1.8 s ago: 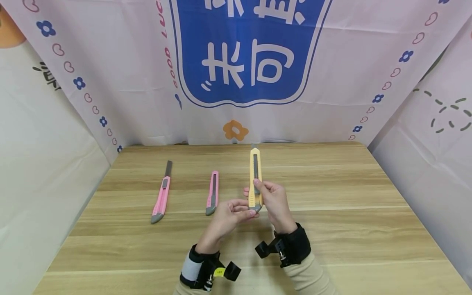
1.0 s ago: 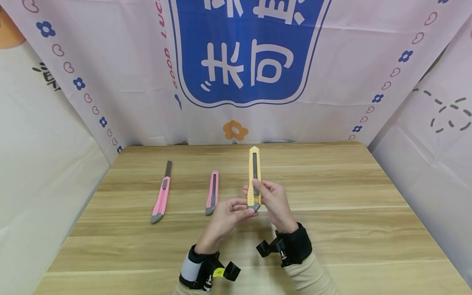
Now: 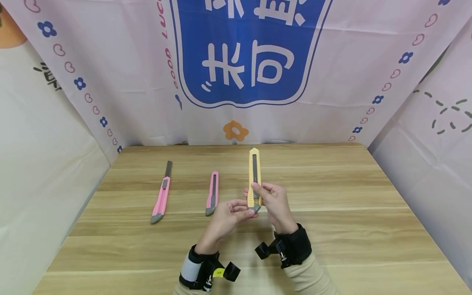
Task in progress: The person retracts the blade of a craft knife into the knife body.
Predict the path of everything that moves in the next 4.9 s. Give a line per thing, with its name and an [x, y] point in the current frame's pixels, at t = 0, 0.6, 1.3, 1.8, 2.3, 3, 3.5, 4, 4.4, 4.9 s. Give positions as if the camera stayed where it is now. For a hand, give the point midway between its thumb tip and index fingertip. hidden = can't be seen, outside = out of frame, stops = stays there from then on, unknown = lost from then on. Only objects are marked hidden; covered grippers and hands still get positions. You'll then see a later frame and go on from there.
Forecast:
yellow craft knife: [254, 180] [255, 179] [255, 178] [256, 179] [255, 179] [256, 178] [257, 176] [253, 179] [251, 179] [225, 176]
left hand: [247, 208] [247, 208] [247, 208] [247, 209] [247, 208] [246, 206] [244, 198] [246, 196] [241, 196] [217, 191]

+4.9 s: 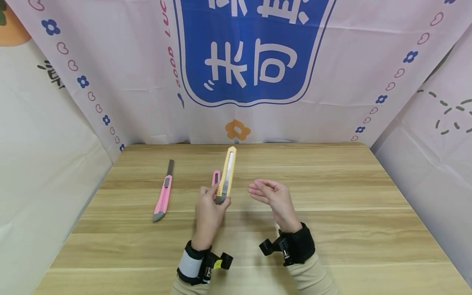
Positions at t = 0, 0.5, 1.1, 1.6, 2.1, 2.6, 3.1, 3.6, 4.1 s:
yellow craft knife: [227, 175] [197, 181] [192, 191] stops
left hand: [219, 190] [192, 195] [186, 203] [185, 203] [185, 203] [171, 197] [159, 207] stops

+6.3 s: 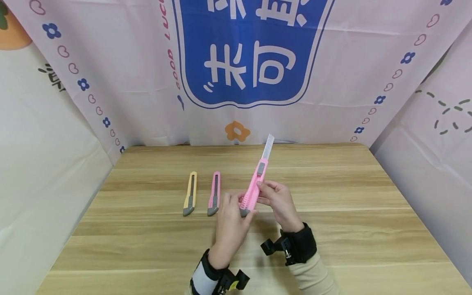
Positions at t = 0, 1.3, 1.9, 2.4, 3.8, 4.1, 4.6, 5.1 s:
large pink craft knife: [255, 185] [257, 186] [259, 188] [265, 199] [264, 203] stops
left hand: [245, 202] [250, 214] [253, 219] [255, 228] [256, 234] stops
right hand: [251, 183] [253, 184] [253, 182] [260, 176] [254, 180] [253, 182] stops

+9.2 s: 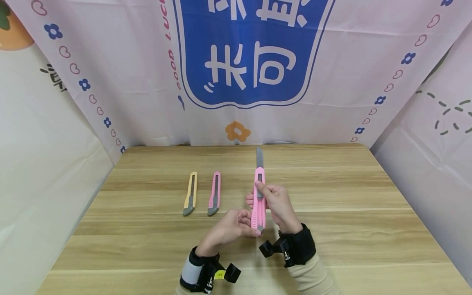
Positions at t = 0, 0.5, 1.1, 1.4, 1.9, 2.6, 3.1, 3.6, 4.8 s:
left hand: [253, 229] [251, 227] [252, 228] [252, 227] [250, 226] [250, 226] [251, 221] stops

